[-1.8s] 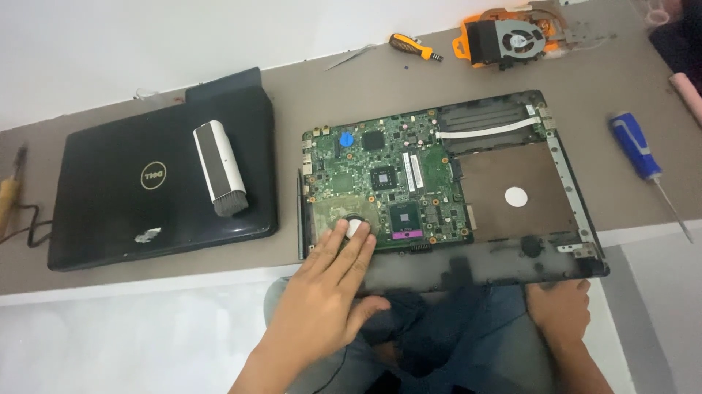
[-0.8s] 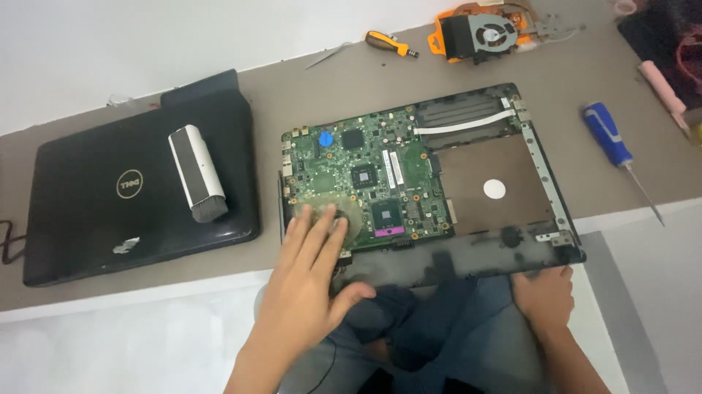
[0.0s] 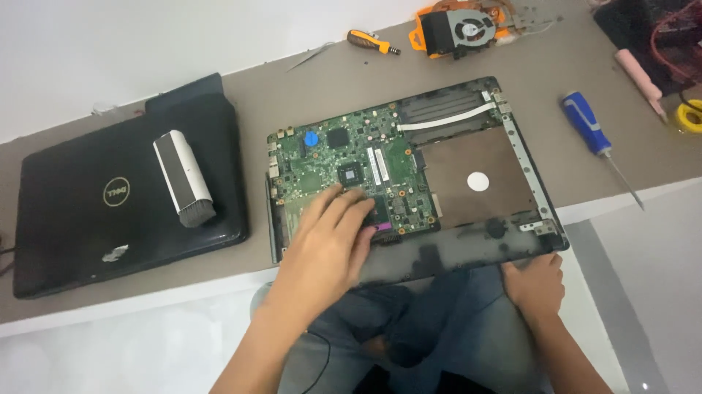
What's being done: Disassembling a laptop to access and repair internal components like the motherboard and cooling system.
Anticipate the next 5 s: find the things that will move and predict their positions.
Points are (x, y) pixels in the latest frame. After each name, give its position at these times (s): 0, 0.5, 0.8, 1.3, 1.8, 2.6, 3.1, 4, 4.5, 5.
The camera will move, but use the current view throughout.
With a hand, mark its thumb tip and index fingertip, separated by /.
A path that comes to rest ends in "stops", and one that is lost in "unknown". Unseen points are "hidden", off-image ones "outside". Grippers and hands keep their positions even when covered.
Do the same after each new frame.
metal tweezers: (310, 56) (310, 56) (310, 56) (310, 56) (310, 56) (310, 56) (315, 49) (334, 241) (342, 234) (341, 236)
left hand: (369, 230)/(372, 204) (385, 216)/(386, 185) (392, 228)/(389, 203) (341, 208)/(339, 186) (302, 102)/(289, 86) (196, 79)/(193, 86) (305, 57)/(298, 61) (353, 244)/(353, 237) (355, 238)/(357, 231) (355, 240)/(359, 232)

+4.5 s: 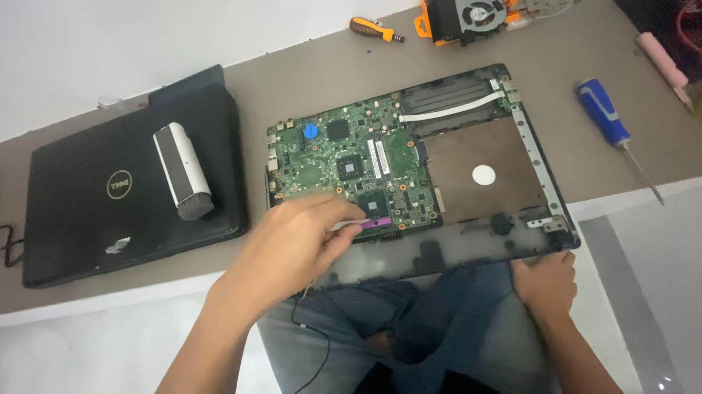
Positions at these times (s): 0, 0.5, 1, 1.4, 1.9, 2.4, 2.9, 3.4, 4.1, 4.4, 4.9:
left hand: (355, 228)/(358, 221) (355, 230)/(360, 222) (352, 227)/(356, 222) (347, 231)/(349, 230) (361, 230)/(355, 229) (358, 223)/(344, 248) (358, 214)/(343, 243) (365, 212)/(348, 231) (384, 203)/(371, 204) (391, 206)/(385, 209) (396, 237)/(411, 238)
right hand: (515, 260)/(557, 256) (516, 260)/(559, 255) (517, 260)/(557, 255) (519, 262)/(557, 258) (518, 261)/(558, 255) (521, 268)/(555, 261) (525, 269)/(555, 263) (527, 270)/(554, 264) (531, 272)/(556, 269) (531, 269)/(554, 268) (530, 261)/(564, 245)

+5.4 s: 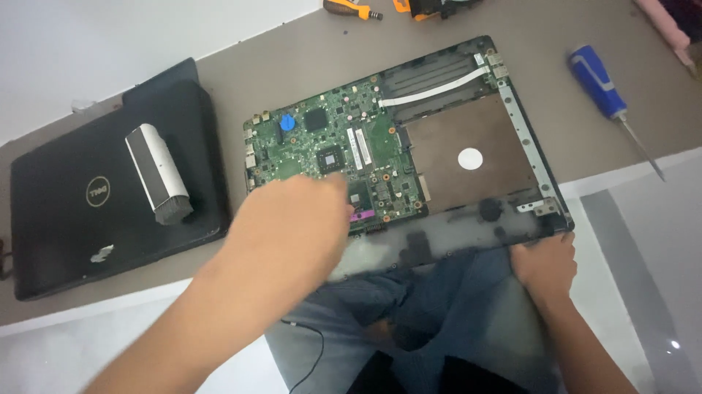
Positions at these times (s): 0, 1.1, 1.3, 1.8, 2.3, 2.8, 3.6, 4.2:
metal tweezers: hidden (350, 219) (350, 220) (351, 221) (346, 228) (334, 227) (317, 231) (342, 227)
left hand: (310, 230)/(318, 230) (335, 237)/(337, 247) (346, 240)/(353, 241) (354, 228)/(342, 251) (344, 229)/(339, 248) (342, 223)/(333, 245) (336, 218)/(316, 237) (343, 227)/(333, 246)

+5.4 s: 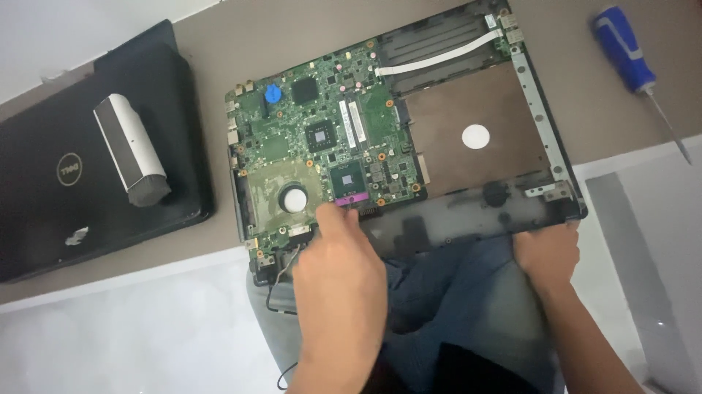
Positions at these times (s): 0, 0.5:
left hand: (352, 221)/(345, 234) (346, 218)/(333, 224)

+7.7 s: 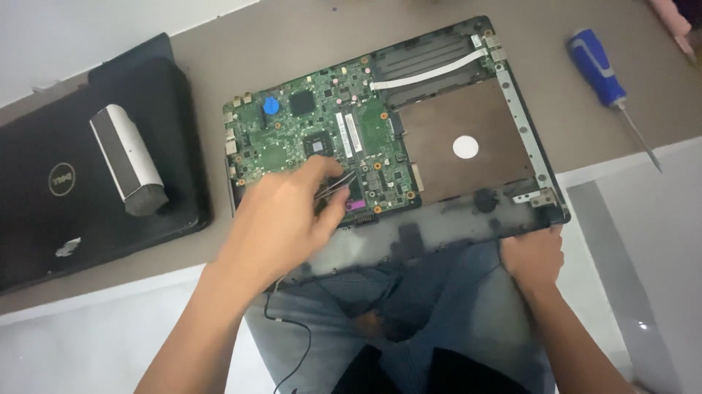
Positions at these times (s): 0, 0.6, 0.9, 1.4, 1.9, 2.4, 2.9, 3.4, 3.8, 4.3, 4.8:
metal tweezers: (332, 187) (309, 172) (336, 228) (397, 358) (406, 380) (406, 370) (412, 361) (414, 374) (427, 367) (444, 354) (326, 252)
left hand: (341, 194)/(336, 175) (334, 188)/(317, 190) (325, 300)/(347, 281) (400, 367)/(400, 359) (404, 389)/outside (405, 385)/outside (394, 390)/outside outside/(434, 381) (414, 379)/(436, 368) (438, 369)/(441, 352) (345, 265)/(333, 247)
right hand: (507, 232)/(543, 215) (506, 236)/(535, 236) (508, 240)/(535, 232) (429, 361)/(416, 334) (423, 386)/(413, 376) (415, 371)/(411, 371) (421, 355)/(426, 372) (432, 356)/(441, 370) (449, 354)/(453, 367) (475, 338)/(478, 344) (599, 70)/(644, 55)

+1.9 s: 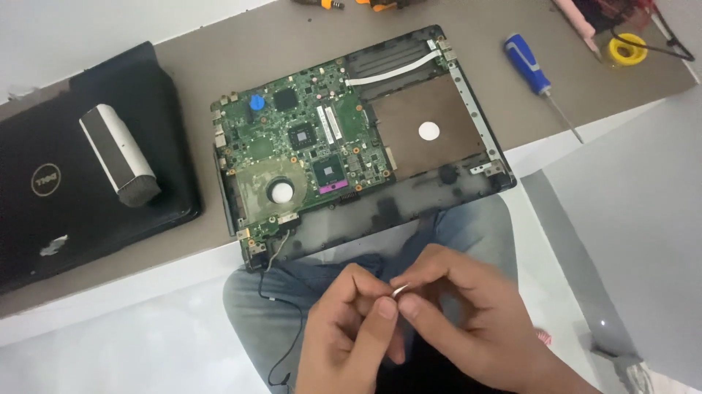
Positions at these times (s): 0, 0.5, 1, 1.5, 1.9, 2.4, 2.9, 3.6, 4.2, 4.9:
metal tweezers: (393, 295) (392, 292) (396, 290) (399, 299) (409, 297) (422, 287) (318, 208) (517, 94) stops
blue-handled screwdriver: (541, 83) (541, 83) (541, 83) (541, 83) (541, 83) (541, 83) (539, 72) (615, 112) (566, 149) (563, 147)
left hand: (392, 298)/(392, 312) (392, 300)/(396, 334) (384, 307)/(405, 325) (391, 317)/(416, 312) (399, 303)/(417, 306) (418, 295)/(420, 284) (336, 218)/(324, 204) (509, 99)/(499, 99) stops
right hand: (407, 297)/(398, 292) (399, 290)/(396, 291) (404, 285)/(408, 295) (412, 285)/(420, 290) (426, 283)/(430, 290) (446, 273)/(449, 277) (523, 58)/(553, 46) (659, 95)/(662, 109) (579, 154)/(593, 134) (580, 149)/(584, 131)

